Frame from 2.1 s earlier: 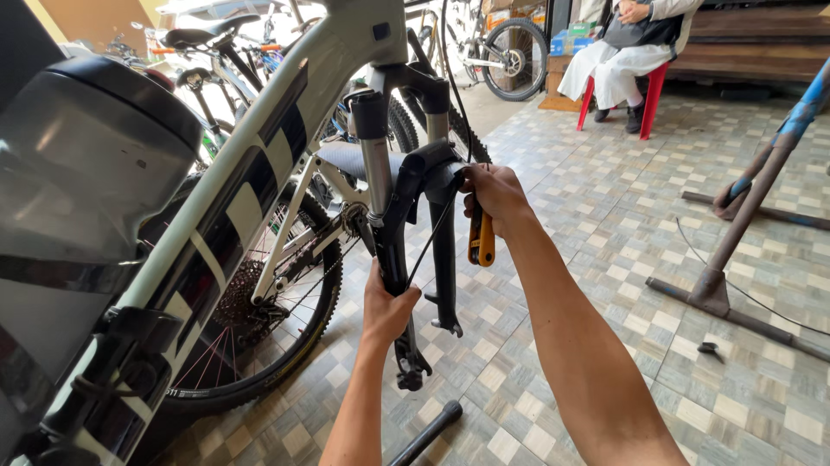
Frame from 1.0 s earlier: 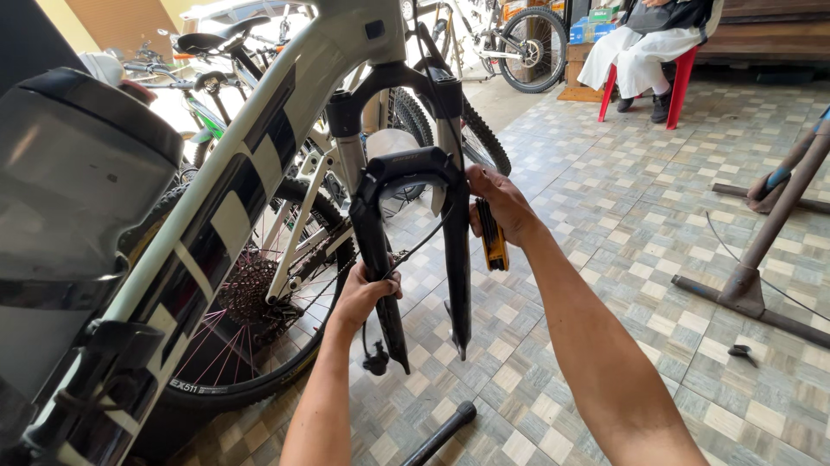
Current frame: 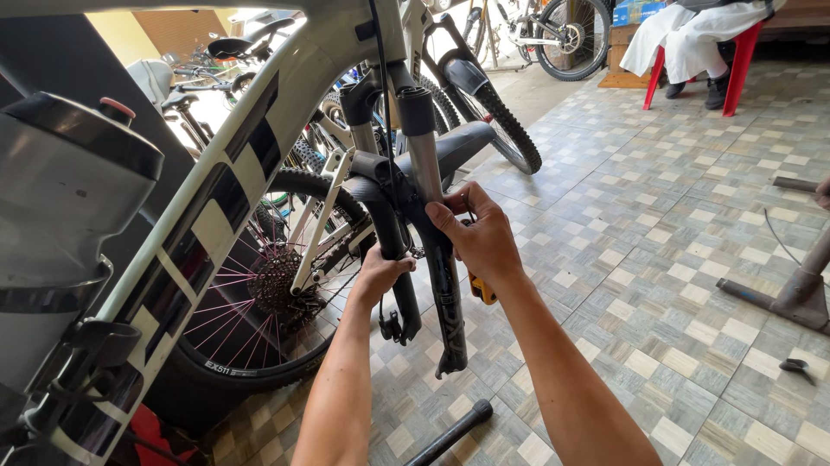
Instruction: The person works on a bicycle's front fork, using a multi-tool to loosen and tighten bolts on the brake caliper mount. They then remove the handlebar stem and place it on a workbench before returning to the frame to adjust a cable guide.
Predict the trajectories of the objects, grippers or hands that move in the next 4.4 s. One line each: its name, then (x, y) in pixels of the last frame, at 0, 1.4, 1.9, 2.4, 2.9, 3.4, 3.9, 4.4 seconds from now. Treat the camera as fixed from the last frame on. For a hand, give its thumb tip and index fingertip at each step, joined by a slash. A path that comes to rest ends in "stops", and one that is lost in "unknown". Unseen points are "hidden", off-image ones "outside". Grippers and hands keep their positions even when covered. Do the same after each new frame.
yellow folding hex multi-tool: (481, 285) (507, 270) (500, 270) (500, 272) (507, 276) (496, 286) (524, 265) (513, 276)
black bicycle suspension fork: (405, 205) (413, 194) (412, 190) (409, 189) (409, 182) (408, 189) (420, 184) (411, 187)
black brake caliper with hose: (389, 326) (439, 390) hidden hidden hidden (445, 395) (471, 389) (476, 367)
left hand: (415, 263)/(406, 254) (451, 233)/(455, 242) (443, 223)/(451, 239) (443, 226)/(437, 235) (450, 242)/(458, 239) (442, 225)/(447, 220) (453, 267)/(469, 275) (450, 242)/(464, 250)
right hand: (429, 208)/(444, 214) (452, 181)/(462, 202) (466, 179)/(462, 205) (465, 178)/(464, 194) (450, 182)/(467, 193) (450, 177)/(464, 197) (427, 177)/(478, 199) (420, 182)/(472, 206)

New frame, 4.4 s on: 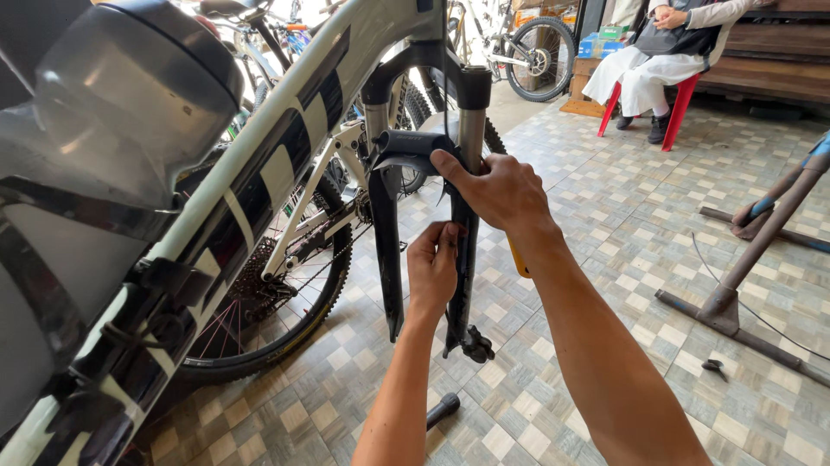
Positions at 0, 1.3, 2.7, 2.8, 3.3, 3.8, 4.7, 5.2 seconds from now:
yellow folding hex multi-tool: (519, 256) (509, 252) (497, 256) (499, 256) (496, 251) (495, 250) (545, 310) (518, 444)
black brake caliper with hose: (476, 346) (442, 295) (435, 300) (436, 299) (440, 294) (440, 299) (435, 302) (448, 326)
left hand: (454, 224)/(466, 233) (456, 193)/(453, 201) (459, 196)/(463, 210) (463, 198)/(461, 217) (462, 195)/(467, 210) (462, 195)/(468, 204) (465, 198)/(466, 223) (470, 199)/(466, 227)
right hand: (436, 160)/(477, 189) (496, 169)/(482, 171) (483, 174)/(477, 172) (485, 174)/(476, 173) (485, 171)/(481, 167) (488, 172)/(481, 169) (582, 229)/(562, 253) (519, 411)/(506, 424)

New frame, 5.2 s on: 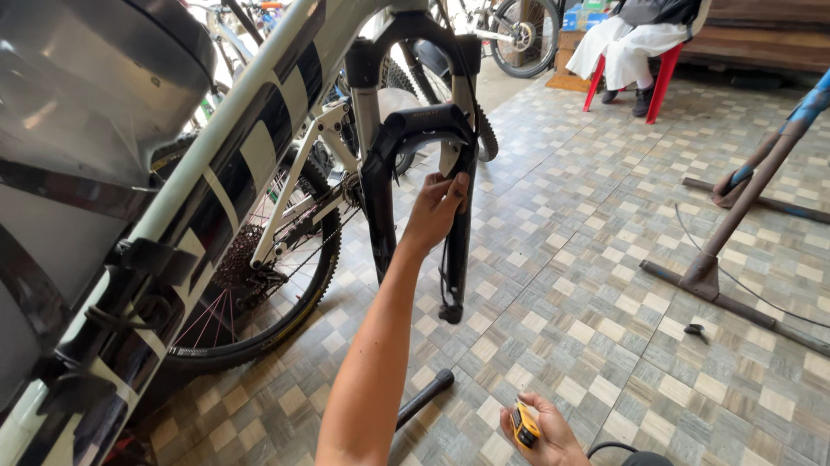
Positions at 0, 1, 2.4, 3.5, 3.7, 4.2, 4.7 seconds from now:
yellow folding hex multi-tool: (524, 425) (524, 212) (513, 160) (520, 224) (516, 215) (526, 205) (499, 178)
black bicycle suspension fork: (418, 142) (420, 170) (421, 163) (414, 159) stops
black brake caliper with hose: (450, 311) (457, 286) (460, 287) (465, 296) (469, 289) (464, 295) (457, 296)
right hand: (523, 392)/(510, 406) (486, 180)/(480, 168) (535, 179)/(549, 146) (489, 194)/(483, 185) (480, 190)/(479, 177) (486, 183)/(484, 178) (515, 195)/(497, 157)

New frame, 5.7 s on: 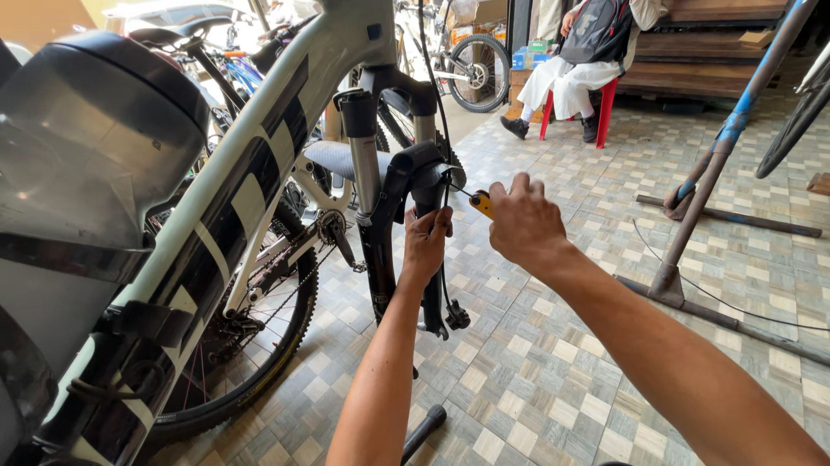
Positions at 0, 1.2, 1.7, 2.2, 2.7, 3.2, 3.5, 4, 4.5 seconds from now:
right hand: (504, 222)/(504, 200) (514, 227)/(504, 174) (489, 233)/(502, 204) (510, 215)/(509, 196) (518, 225)/(504, 184) (482, 227)/(504, 203) (508, 228)/(509, 204) (489, 237)/(506, 188) (501, 229)/(509, 199)

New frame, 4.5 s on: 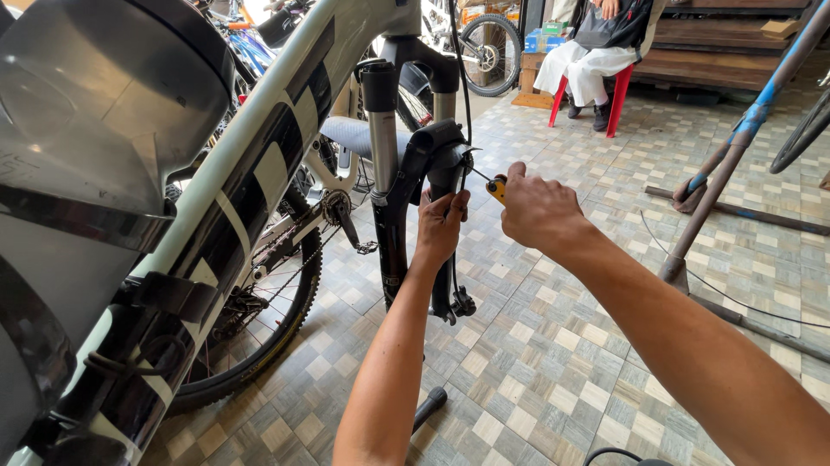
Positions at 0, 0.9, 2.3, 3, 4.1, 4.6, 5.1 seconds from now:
yellow folding hex multi-tool: (498, 190) (495, 189) (498, 189) (500, 177) (512, 199) (523, 211) (519, 209)
right hand: (515, 213)/(524, 183) (522, 201)/(518, 187) (526, 202)/(527, 175) (523, 191)/(530, 165) (493, 202)/(489, 177) (484, 198)/(485, 178) (479, 180)/(487, 177)

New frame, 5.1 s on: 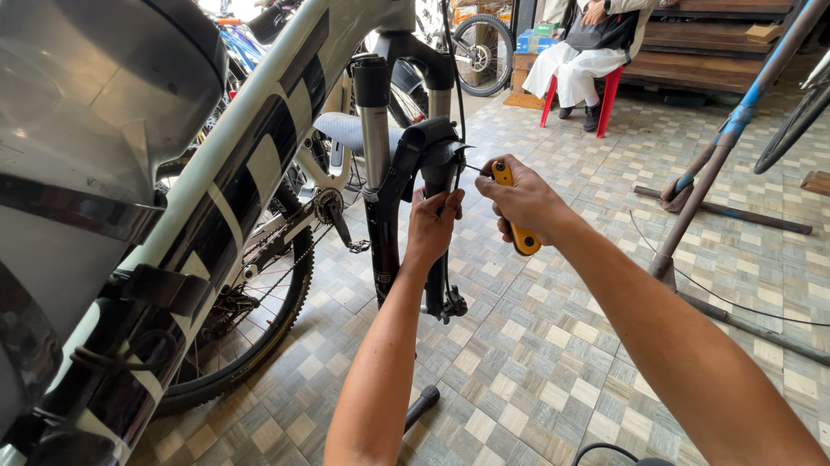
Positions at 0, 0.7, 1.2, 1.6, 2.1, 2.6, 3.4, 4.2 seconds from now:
yellow folding hex multi-tool: (515, 210) (515, 222) (492, 198) (501, 191) (535, 253) (496, 238) (517, 259) (513, 232)
black bicycle suspension fork: (406, 168) (405, 172) (406, 171) (406, 170) (399, 176) (410, 180) (407, 196) (407, 196)
black brake caliper with hose: (454, 304) (456, 306) (457, 308) (462, 307) (463, 321) (469, 349) (485, 360) (486, 380)
left hand: (463, 194)/(460, 215) (462, 195)/(459, 217) (464, 196)/(459, 220) (464, 199)/(462, 220) (466, 217)/(468, 224) (471, 233)/(466, 237) (478, 234)/(483, 242) (466, 223)/(476, 246)
right hand: (476, 180)/(484, 178) (466, 202)/(490, 214) (518, 216)/(517, 191) (505, 213)/(525, 185) (489, 214)/(497, 194) (459, 201)/(479, 194) (478, 217)/(472, 213) (481, 226)/(483, 214)

